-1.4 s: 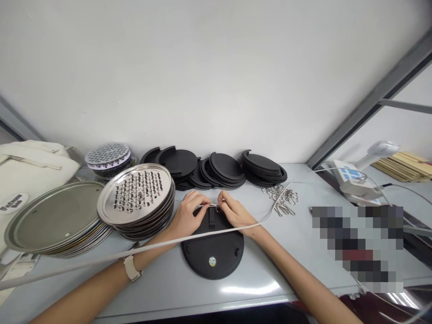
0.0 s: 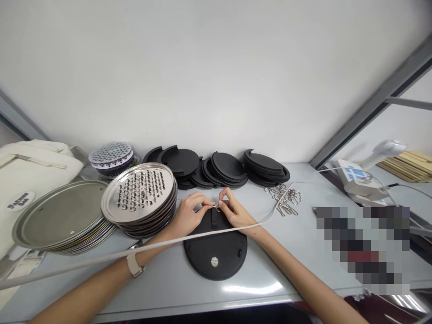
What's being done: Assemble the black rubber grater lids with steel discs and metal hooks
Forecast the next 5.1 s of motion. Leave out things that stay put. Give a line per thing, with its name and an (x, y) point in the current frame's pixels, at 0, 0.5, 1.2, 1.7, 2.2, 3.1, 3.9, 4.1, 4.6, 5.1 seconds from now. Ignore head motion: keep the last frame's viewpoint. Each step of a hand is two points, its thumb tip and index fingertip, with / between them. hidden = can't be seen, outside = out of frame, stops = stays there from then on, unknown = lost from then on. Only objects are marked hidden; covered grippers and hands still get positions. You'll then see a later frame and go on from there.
left hand: (212, 205)/(214, 208) (212, 205)/(214, 208) (214, 206)/(216, 208) (214, 205)/(217, 206) (213, 205)/(215, 206) (210, 203)/(212, 201) (210, 212)/(217, 214) (209, 212)/(214, 213) (212, 213)/(215, 217) (213, 216)/(218, 213)
right hand: (219, 201)/(221, 201) (219, 202)/(221, 200) (221, 201)/(219, 201) (221, 200)/(219, 199) (224, 197)/(222, 194) (222, 202)/(221, 206) (222, 203)/(225, 209) (220, 204)/(223, 210) stops

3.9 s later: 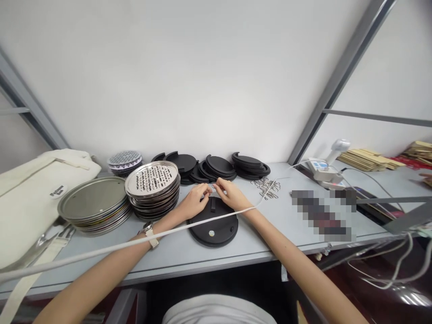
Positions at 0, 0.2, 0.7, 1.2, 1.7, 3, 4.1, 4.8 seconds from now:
small metal hook: (212, 187) (212, 189) (212, 193) (212, 192) (212, 191) (214, 195) stops
right hand: (216, 187)/(219, 192) (215, 188)/(218, 194) (214, 192)/(216, 197) (216, 191)/(216, 197) (215, 193)/(215, 198) (217, 194)/(221, 203) (217, 189)/(217, 194) (216, 190)/(216, 195)

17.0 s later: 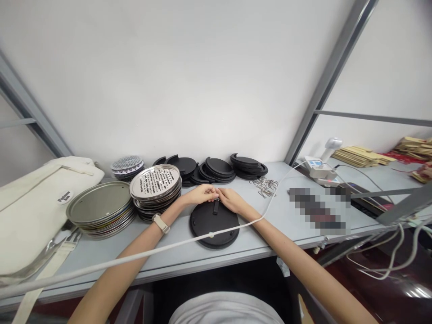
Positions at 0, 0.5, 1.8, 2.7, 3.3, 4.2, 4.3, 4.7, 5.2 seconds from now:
right hand: (216, 191)/(213, 199) (216, 191)/(214, 199) (217, 191)/(224, 201) (217, 190)/(222, 202) (219, 187)/(221, 197) (218, 189)/(218, 195) (219, 187)/(218, 193) (221, 181)/(221, 193) (220, 183)/(220, 194)

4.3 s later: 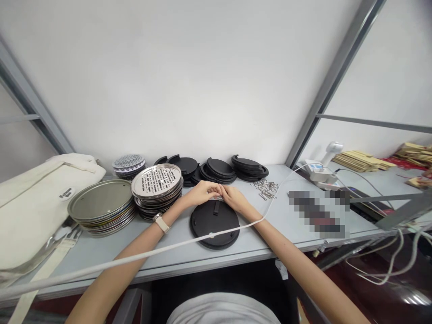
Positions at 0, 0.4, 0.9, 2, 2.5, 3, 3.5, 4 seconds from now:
right hand: (219, 188)/(218, 193) (222, 182)/(221, 194) (221, 183)/(221, 195) (218, 193)/(218, 200) stops

